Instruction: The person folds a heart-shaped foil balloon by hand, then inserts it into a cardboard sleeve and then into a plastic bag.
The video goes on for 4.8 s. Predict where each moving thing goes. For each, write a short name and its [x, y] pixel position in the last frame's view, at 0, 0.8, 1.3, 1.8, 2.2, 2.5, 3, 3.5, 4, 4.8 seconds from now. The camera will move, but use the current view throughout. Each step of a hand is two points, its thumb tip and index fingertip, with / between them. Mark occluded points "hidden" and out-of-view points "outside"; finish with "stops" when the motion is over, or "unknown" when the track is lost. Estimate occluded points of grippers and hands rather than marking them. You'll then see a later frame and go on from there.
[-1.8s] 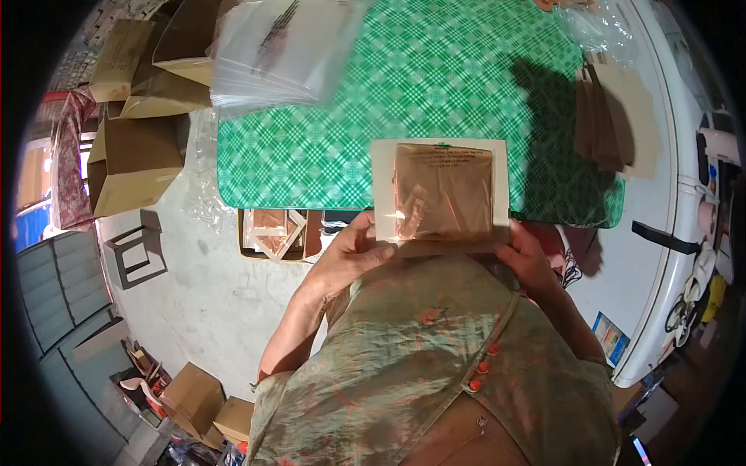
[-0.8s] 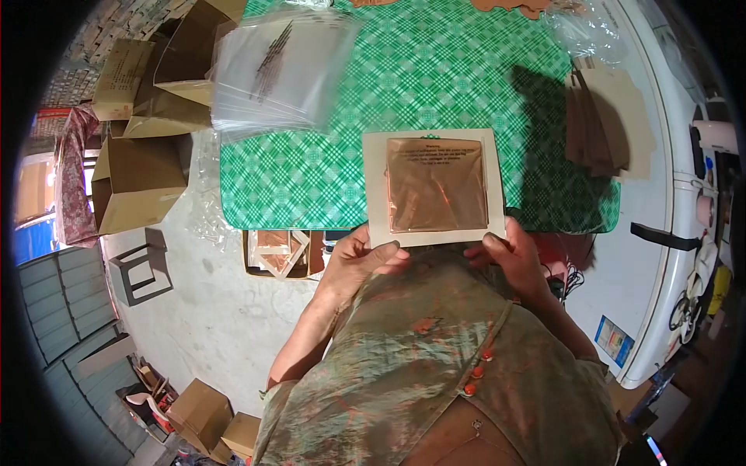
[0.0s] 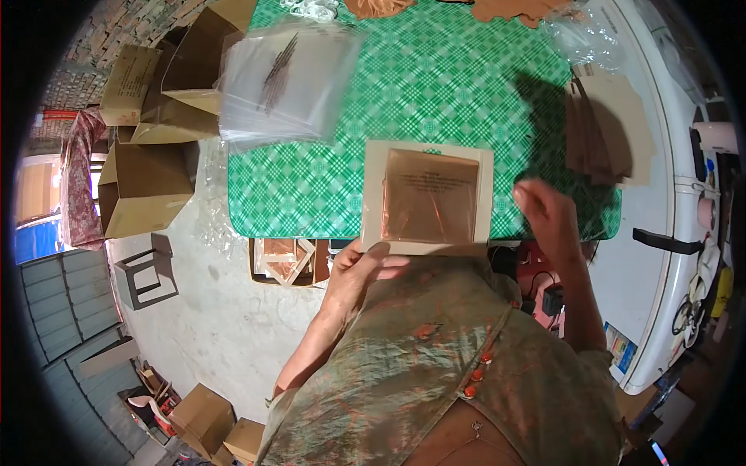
left hand: [380, 244]/[390, 235] [400, 254]/[406, 248] [400, 256]/[405, 252] [400, 255]/[405, 251] [393, 252]/[400, 250] [397, 251]/[406, 254] [394, 262]/[403, 253] [367, 257]/[368, 249] [380, 268]/[381, 250] [385, 254]/[382, 244]
right hand: [513, 196]/[517, 192] [456, 165]/[457, 158] [453, 166]/[466, 161] [429, 161]/[439, 157] [457, 147]/[464, 154] [486, 154]/[490, 151] [509, 248]/[511, 241] [481, 262]/[477, 256] [480, 266]/[485, 244] [483, 253]/[483, 255]

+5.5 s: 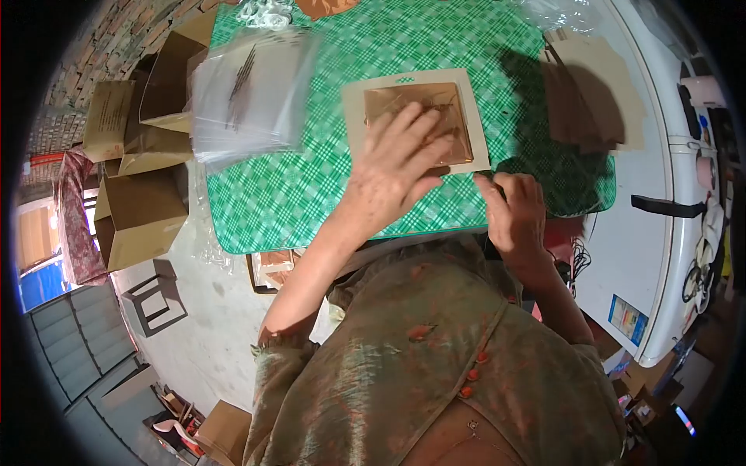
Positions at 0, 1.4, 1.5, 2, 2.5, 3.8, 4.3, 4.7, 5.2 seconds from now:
copper foil balloon packaged in cardboard sleeve and clear bag: [414, 125] [418, 125] [418, 126] [420, 131] [413, 153] [420, 177] [415, 176] [402, 189] [387, 186]
left hand: [436, 179]/[447, 140] [464, 173]/[478, 142] [463, 174]/[478, 144] [466, 188]/[479, 140] [398, 246]/[412, 207] [383, 226]/[379, 221] [373, 230]/[379, 218] [380, 251]/[378, 247] [381, 249]/[390, 249]
right hand: [490, 200]/[481, 175] [493, 194]/[494, 191] [488, 205]/[490, 202] [507, 265]/[501, 250] [507, 228]/[493, 191] [485, 216]/[487, 211] [490, 210]/[487, 184] [484, 203]/[474, 181] [464, 199]/[470, 178]

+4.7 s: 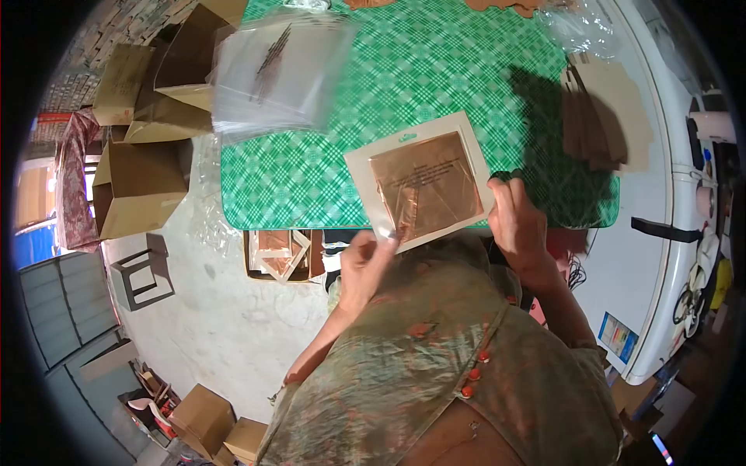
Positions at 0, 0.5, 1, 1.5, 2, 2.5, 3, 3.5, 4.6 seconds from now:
copper foil balloon packaged in cardboard sleeve and clear bag: [421, 183] [407, 178] [440, 197] [378, 157] [316, 163] [195, 233] [235, 129] [249, 118] [271, 261]
left hand: [392, 241]/[389, 237] [394, 238]/[402, 240] [369, 212]/[372, 194] [352, 217]/[349, 203] [313, 236]/[303, 223] [212, 260]/[211, 261] [253, 198]/[246, 190] [273, 193]/[263, 181] [248, 251]/[260, 253]
right hand: [497, 206]/[491, 183] [480, 198]/[489, 180] [487, 162]/[481, 155] [446, 199]/[451, 171] [426, 129]/[412, 144] outside [292, 102]/[299, 82] [315, 74]/[330, 82] outside

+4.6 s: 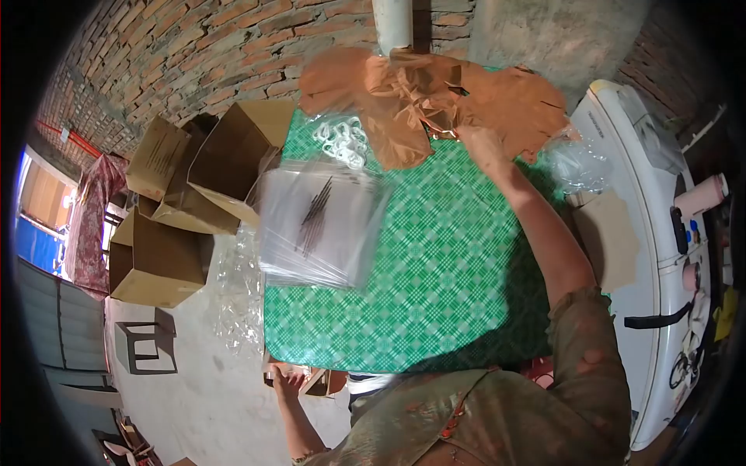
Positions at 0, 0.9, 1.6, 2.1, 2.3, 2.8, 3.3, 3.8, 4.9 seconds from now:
copper foil balloon with triangular hole: [449, 105] [447, 112] [457, 82] [462, 1] [455, 135] [436, 261] [444, 255] [443, 245] [443, 247]
heart-shaped copper foil balloon: [396, 126] [396, 126] [396, 126] [396, 126] [396, 126] [396, 126] [396, 126] [396, 126] [400, 103]
left hand: [270, 364]/[280, 366] [426, 113]/[421, 79] [434, 50]/[433, 51] outside [432, 188]/[439, 164] [435, 353]/[439, 324] [454, 338]/[448, 296] [454, 313]/[444, 272] [395, 128]/[392, 127]
right hand: [461, 138]/[462, 135] [461, 105]/[464, 106] [439, 132]/[439, 122] [431, 133]/[430, 114] [435, 128]/[433, 121] [492, 162]/[496, 150] [479, 298]/[492, 258] [433, 178]/[425, 161] [415, 129]/[419, 130]

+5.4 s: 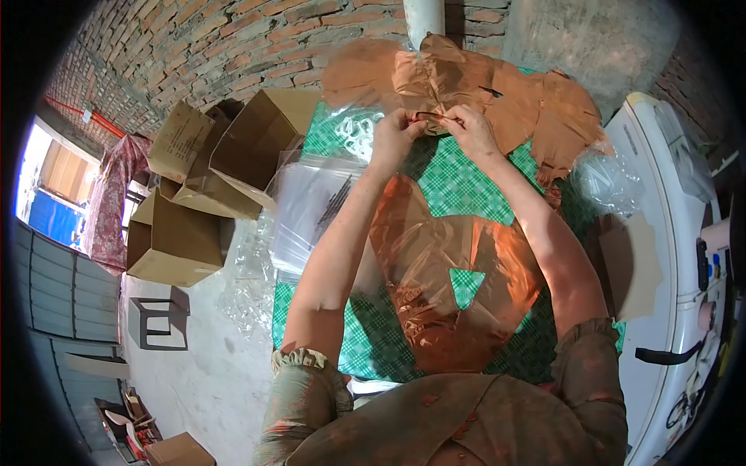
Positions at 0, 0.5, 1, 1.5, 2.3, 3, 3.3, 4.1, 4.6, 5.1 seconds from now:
heart-shaped copper foil balloon: [425, 97] [423, 95] [421, 95] [420, 79] [420, 126] [450, 319] [442, 325] [434, 331] [430, 332] [420, 344]
left hand: [422, 124]/[418, 123] [419, 122]/[415, 121] [425, 123]/[418, 121] [406, 89]/[403, 86] [116, 252]/[131, 170] [397, 369]/[393, 364] [399, 367]/[395, 355] [408, 375]/[405, 361] [417, 375]/[418, 366] [412, 376]/[412, 359]
right hand: [442, 121]/[446, 120] [438, 121]/[439, 106] [434, 120]/[437, 114] [445, 100]/[457, 88] [537, 121]/[528, 114] [466, 183]/[467, 179] [465, 186]/[463, 182] [462, 185]/[462, 184] [451, 190]/[452, 188] [475, 235]/[468, 218]

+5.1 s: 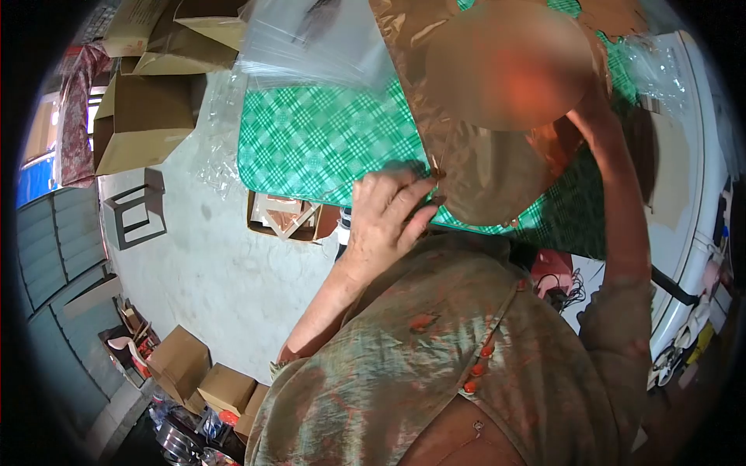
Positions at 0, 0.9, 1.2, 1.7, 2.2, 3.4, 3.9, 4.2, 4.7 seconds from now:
heart-shaped copper foil balloon: [487, 126] [525, 192] [555, 178] [563, 136] [605, 116] stops
scalloped copper foil balloon: hidden hidden hidden hidden hidden outside [602, 51] [608, 93] [598, 113]
left hand: [428, 211]/[432, 184] [430, 183]/[442, 161] [437, 183]/[450, 153] [492, 192]/[498, 136] [489, 190]/[497, 139] [496, 187]/[480, 107] [508, 93]/[513, 78] [516, 94]/[516, 88] outside/[433, 27]
right hand: [526, 41]/[523, 14] [510, 230]/[538, 188] [510, 231]/[538, 189] [511, 231]/[539, 190] [479, 143]/[483, 92] [594, 7]/[600, 11] [503, 157]/[510, 144] [539, 85]/[536, 37] [597, 57]/[606, 61]

